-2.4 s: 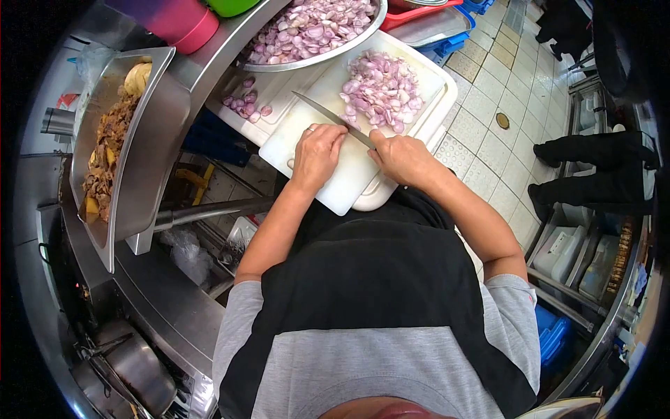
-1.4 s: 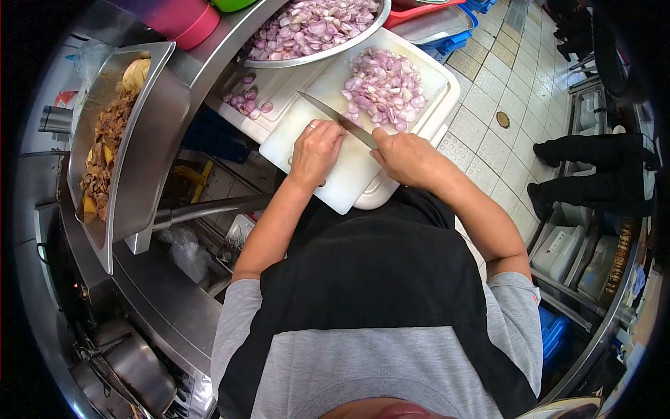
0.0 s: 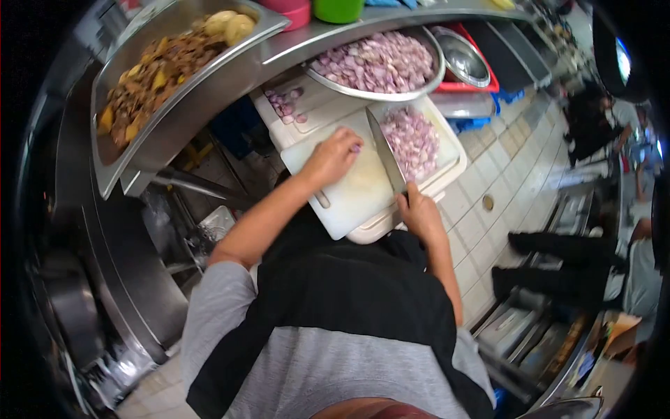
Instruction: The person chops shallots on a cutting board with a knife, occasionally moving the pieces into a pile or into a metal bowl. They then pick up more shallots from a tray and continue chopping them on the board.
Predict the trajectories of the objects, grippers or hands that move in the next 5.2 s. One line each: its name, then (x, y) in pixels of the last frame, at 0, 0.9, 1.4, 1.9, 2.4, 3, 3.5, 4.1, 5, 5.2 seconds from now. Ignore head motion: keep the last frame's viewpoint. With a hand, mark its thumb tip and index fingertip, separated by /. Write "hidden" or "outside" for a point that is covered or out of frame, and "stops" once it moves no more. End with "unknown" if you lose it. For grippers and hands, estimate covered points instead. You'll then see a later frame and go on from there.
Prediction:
kitchen knife: (390, 163) (376, 171) (374, 169) (377, 172) (378, 174) (378, 173) (366, 160) (365, 167) (371, 165) (375, 167)
peeled purple shallot: (356, 149) (363, 166) (362, 166) (361, 165) (362, 166) (362, 166) (363, 168) (361, 175) (364, 171) (367, 172)
left hand: (355, 153)/(360, 144) (360, 168)/(362, 161) (359, 168)/(361, 161) (359, 169)/(360, 161) (359, 169)/(359, 162) (359, 169)/(359, 162) (360, 171)/(362, 163) (355, 177)/(358, 172) (356, 179)/(365, 172) (361, 178)/(369, 169)
right hand: (397, 196)/(407, 193) (389, 206)/(399, 201) (385, 205)/(396, 199) (390, 211)/(401, 206) (392, 211)/(404, 207) (392, 211)/(404, 208) (377, 190)/(383, 184) (376, 199)/(387, 194) (383, 194)/(392, 191) (387, 200)/(394, 193)

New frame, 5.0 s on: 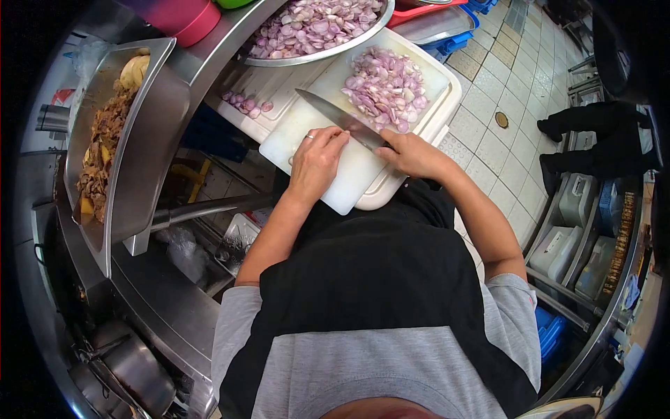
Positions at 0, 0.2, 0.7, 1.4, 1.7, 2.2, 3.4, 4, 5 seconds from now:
kitchen knife: (353, 126) (357, 126) (365, 139) (350, 129) (361, 138) (359, 137) (381, 115) (365, 136) (352, 127)
left hand: (341, 147)/(347, 136) (345, 143)/(350, 132) (344, 144)/(346, 141) (342, 142)/(344, 141) (341, 143)/(344, 140) (342, 142)/(343, 139) (287, 84)/(273, 72) (343, 140)/(343, 132) (343, 137)/(345, 131)
right hand: (376, 152)/(386, 144) (382, 157)/(389, 146) (386, 168)/(399, 156) (373, 166)/(384, 158) (381, 169)/(393, 157) (382, 166)/(395, 155) (405, 144)/(412, 137) (395, 167)/(406, 158) (376, 158)/(386, 149)

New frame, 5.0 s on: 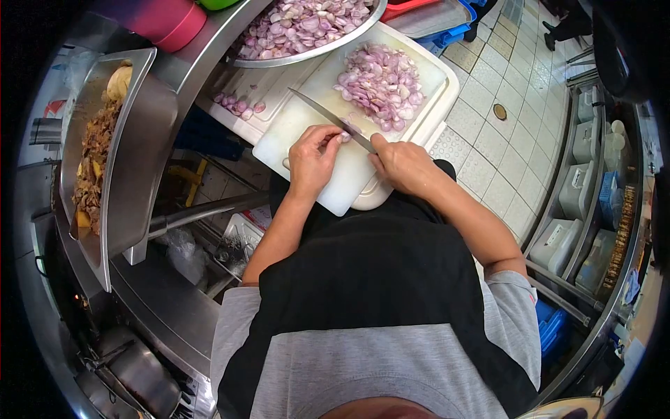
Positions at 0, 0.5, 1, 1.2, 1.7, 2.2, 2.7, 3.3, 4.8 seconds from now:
kitchen knife: (345, 127) (347, 130) (351, 135) (346, 130) (344, 129) (353, 137) (337, 131) (366, 118) (344, 134)
right hand: (371, 158)/(382, 149) (372, 162)/(384, 152) (377, 166)/(388, 157) (373, 159)/(383, 149) (368, 158)/(378, 149) (383, 172)/(394, 163) (355, 167)/(367, 160) (390, 146)/(398, 134) (366, 161)/(377, 150)

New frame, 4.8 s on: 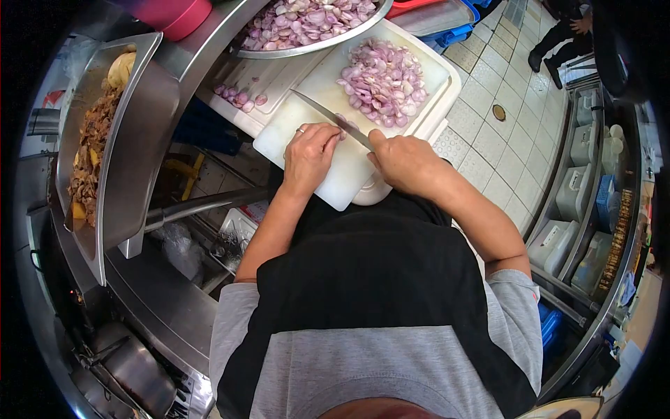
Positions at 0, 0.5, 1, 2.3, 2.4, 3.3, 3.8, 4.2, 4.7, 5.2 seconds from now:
kitchen knife: (348, 128) (341, 122) (351, 122) (343, 122) (348, 125) (353, 130) (336, 118) (353, 144) (372, 99) (354, 120)
peeled purple shallot: (261, 100) (261, 100) (261, 100) (261, 100) (261, 100) (261, 100) (261, 100) (256, 87) (342, 124) (346, 124)
right hand: (368, 156)/(380, 145) (366, 153)/(376, 144) (377, 152)/(385, 141) (369, 154)/(378, 144) (372, 155)/(381, 143) (378, 164)/(389, 156) (364, 151)/(375, 141) (390, 163)/(399, 151) (397, 126)/(406, 119) (384, 150)/(392, 140)

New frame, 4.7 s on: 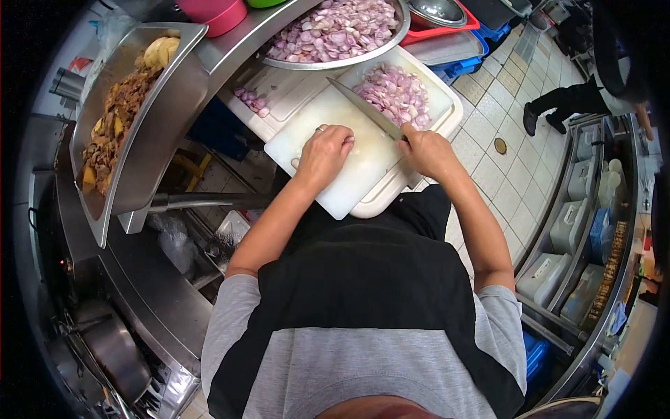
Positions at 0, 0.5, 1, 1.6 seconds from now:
kitchen knife: (379, 118) (361, 136) stops
right hand: (399, 146)/(408, 140) (385, 166)/(393, 158) (377, 166)/(388, 159) (377, 166)/(386, 157)

